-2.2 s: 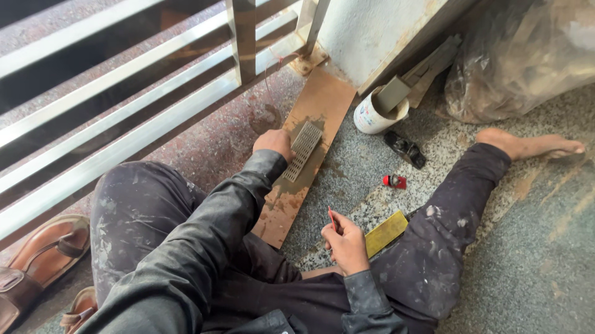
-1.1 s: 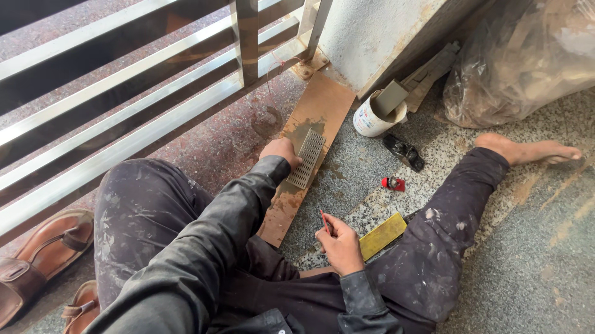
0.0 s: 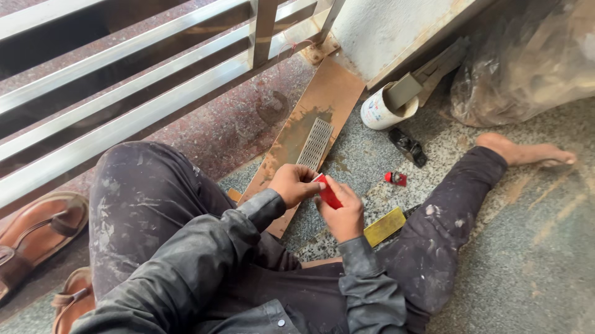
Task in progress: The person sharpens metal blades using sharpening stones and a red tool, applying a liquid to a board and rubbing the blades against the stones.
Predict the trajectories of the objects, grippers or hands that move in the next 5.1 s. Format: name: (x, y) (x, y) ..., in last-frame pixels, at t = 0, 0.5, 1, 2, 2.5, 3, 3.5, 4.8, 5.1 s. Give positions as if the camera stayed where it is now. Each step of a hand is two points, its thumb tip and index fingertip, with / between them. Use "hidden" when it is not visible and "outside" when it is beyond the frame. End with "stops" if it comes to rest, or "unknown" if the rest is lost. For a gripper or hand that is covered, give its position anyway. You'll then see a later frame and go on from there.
red plane blade: (327, 192) (323, 176) (327, 150) (406, 189) (457, 214) (488, 245) (445, 226) (356, 241) (349, 232)
perforated metal sharpening plate: (411, 212) (411, 212) (411, 212) (411, 212) (410, 217) (408, 222) (407, 226) (313, 209) (310, 201)
left hand: (321, 187)/(316, 184) (309, 189)/(310, 182) (315, 191)/(322, 152) (318, 186)/(320, 154) (360, 236)/(366, 211) (410, 239)/(403, 214) (398, 195)/(416, 201) (309, 183)/(319, 169) (307, 183)/(313, 164)
right hand: (318, 199)/(328, 175) (320, 172)/(322, 159) (321, 153)/(319, 145) (323, 154)/(318, 156) (445, 222)/(457, 204) (471, 242)/(488, 229) (424, 223)/(428, 218) (329, 233)/(342, 243) (328, 228)/(334, 222)

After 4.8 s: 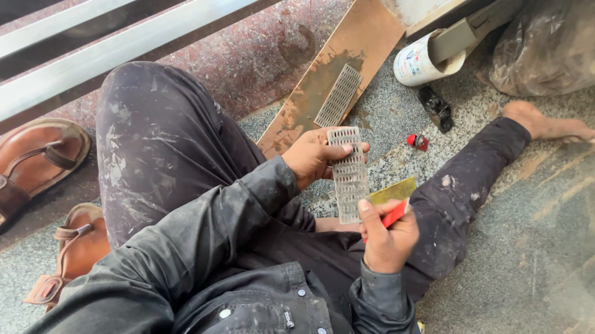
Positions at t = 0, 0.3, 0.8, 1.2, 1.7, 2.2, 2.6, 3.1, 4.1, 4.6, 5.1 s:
red plane blade: (394, 214) (382, 204) (333, 184) (322, 180) (327, 184) (333, 186) (319, 174) (308, 165) (300, 164) (347, 123) (333, 129)
perforated metal sharpening plate: (350, 175) (345, 167) (313, 166) (304, 158) (306, 158) (304, 152) (307, 148) (301, 135) (302, 129) (298, 122) (298, 122)
left hand: (349, 146)/(359, 133) (345, 146)/(352, 127) (317, 148)/(319, 131) (310, 113)/(306, 123) (306, 114)/(306, 124) (297, 157)/(294, 111) (301, 160)/(308, 104) (280, 123)/(284, 106) (294, 92)/(294, 92) (314, 94)/(312, 94) (333, 81)/(338, 72)
right hand: (364, 203)/(377, 215) (361, 198)/(367, 192) (319, 179)/(317, 184) (307, 180)/(306, 175) (311, 183)/(310, 175) (322, 184)/(328, 188) (312, 180)/(321, 159) (301, 166)/(309, 153) (295, 159)/(300, 157) (336, 129)/(340, 120) (334, 110)/(335, 104)

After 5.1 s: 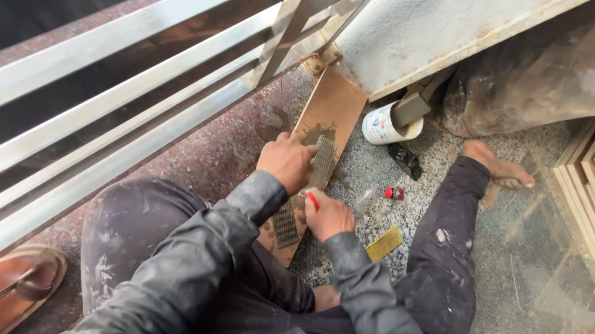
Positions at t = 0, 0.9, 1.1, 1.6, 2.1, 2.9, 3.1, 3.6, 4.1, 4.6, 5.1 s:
red plane blade: (312, 201) (316, 169) (314, 167) (305, 197) (308, 201) (318, 195) (317, 200) (314, 195) (326, 180) (333, 168) (316, 211)
left hand: (309, 165)/(312, 154) (287, 120)/(284, 106) (287, 118)/(287, 103) (289, 124)/(285, 108) (294, 174)/(290, 149) (290, 155)/(278, 143) (301, 213)/(285, 192) (314, 222)/(312, 198) (326, 198)/(326, 180) (328, 194)/(324, 176) (314, 235)/(330, 203)
right hand: (311, 185)/(311, 176) (317, 159)/(320, 154) (315, 158)/(315, 158) (306, 187)/(307, 184) (313, 204)/(304, 192) (320, 188)/(322, 175) (320, 190)/(320, 183) (314, 194)/(304, 204) (525, 151)/(542, 195) (562, 200)/(534, 197) (323, 202)/(315, 212)

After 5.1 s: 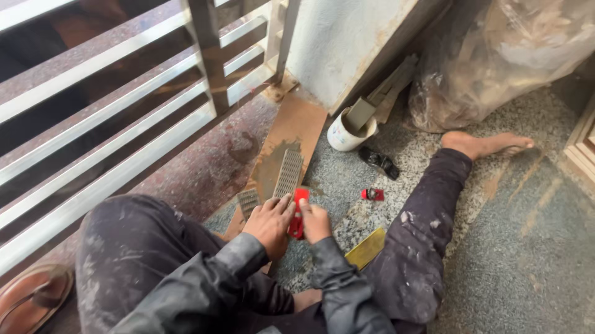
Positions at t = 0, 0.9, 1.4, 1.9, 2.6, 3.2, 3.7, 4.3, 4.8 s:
red plane blade: (298, 212) (281, 215) (276, 227) (276, 223) (275, 220) (269, 250) (279, 234) (283, 227) (282, 215)
perforated metal sharpening plate: (249, 204) (242, 240) (247, 237) (246, 227) (248, 220) (248, 225) (251, 214) (255, 214) (256, 215)
left hand: (283, 228)/(293, 197) (258, 243)/(246, 193) (255, 251)/(245, 194) (250, 243)/(249, 189) (248, 235)/(251, 191) (243, 216)/(250, 200) (252, 220)/(246, 193) (260, 202)/(255, 193) (263, 223)/(252, 198)
right hand: (302, 202)/(299, 214) (291, 229)/(281, 211) (286, 239)/(268, 223) (286, 239)/(264, 222) (284, 240)/(267, 221) (276, 246)/(258, 228) (281, 246)/(272, 229) (274, 228)/(275, 220) (273, 228)/(271, 225)

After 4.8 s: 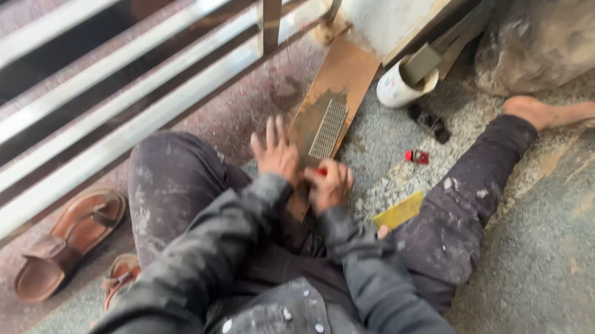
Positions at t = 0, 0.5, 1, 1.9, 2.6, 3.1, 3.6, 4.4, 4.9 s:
red plane blade: (317, 173) (310, 181) (310, 178) (309, 200) (303, 194) (301, 205) (332, 189) (344, 198) (286, 169)
perforated metal sharpening plate: (294, 167) (291, 167) (295, 157) (298, 170) (296, 171) (295, 166) (290, 153) (290, 153) (300, 182)
left hand: (296, 179)/(287, 153) (297, 180)/(279, 137) (300, 170)/(278, 133) (293, 159)/(281, 144) (292, 153)/(282, 149) (288, 146)/(279, 130) (328, 182)/(329, 171) (328, 172)/(328, 171) (293, 143)/(295, 145)
right hand: (306, 185)/(305, 181) (307, 178)/(306, 172) (307, 190)/(301, 174) (319, 213)/(300, 182) (317, 215)/(298, 181) (317, 222)/(294, 191) (337, 208)/(335, 189) (348, 196)/(336, 201) (310, 185)/(318, 181)

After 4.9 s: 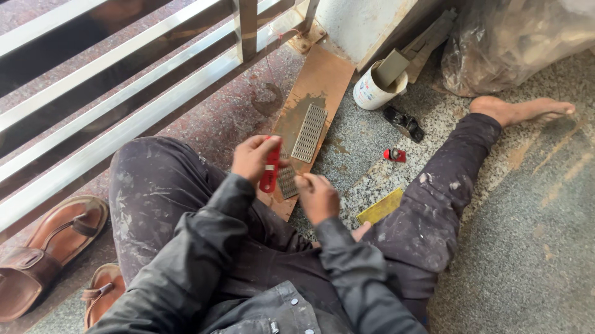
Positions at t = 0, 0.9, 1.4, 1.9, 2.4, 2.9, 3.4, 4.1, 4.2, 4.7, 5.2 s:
red plane blade: (271, 165) (278, 179) (288, 172) (285, 180) (286, 176) (287, 180) (285, 179) (284, 169) (283, 178) (280, 174) (307, 189)
perforated metal sharpening plate: (286, 178) (303, 188) (299, 191) (296, 197) (297, 191) (298, 192) (296, 193) (298, 180) (296, 192) (305, 200) hidden
left hand: (276, 139)/(279, 141) (281, 182)/(274, 176) (286, 175)/(289, 170) (282, 184)/(288, 169) (281, 179)/(290, 167) (283, 180)/(288, 173) (285, 187)/(287, 170) (281, 182)/(287, 168) (279, 181)/(288, 170) (271, 178)/(275, 161) (306, 187)/(304, 186)
right hand: (296, 180)/(304, 176) (316, 212)/(316, 184) (292, 204)/(302, 185) (291, 205)/(300, 181) (297, 199)/(301, 180) (295, 200)/(299, 183) (296, 199)/(298, 185) (294, 195)/(297, 180) (296, 193)/(297, 177) (305, 215)/(312, 190) (314, 169)/(312, 178)

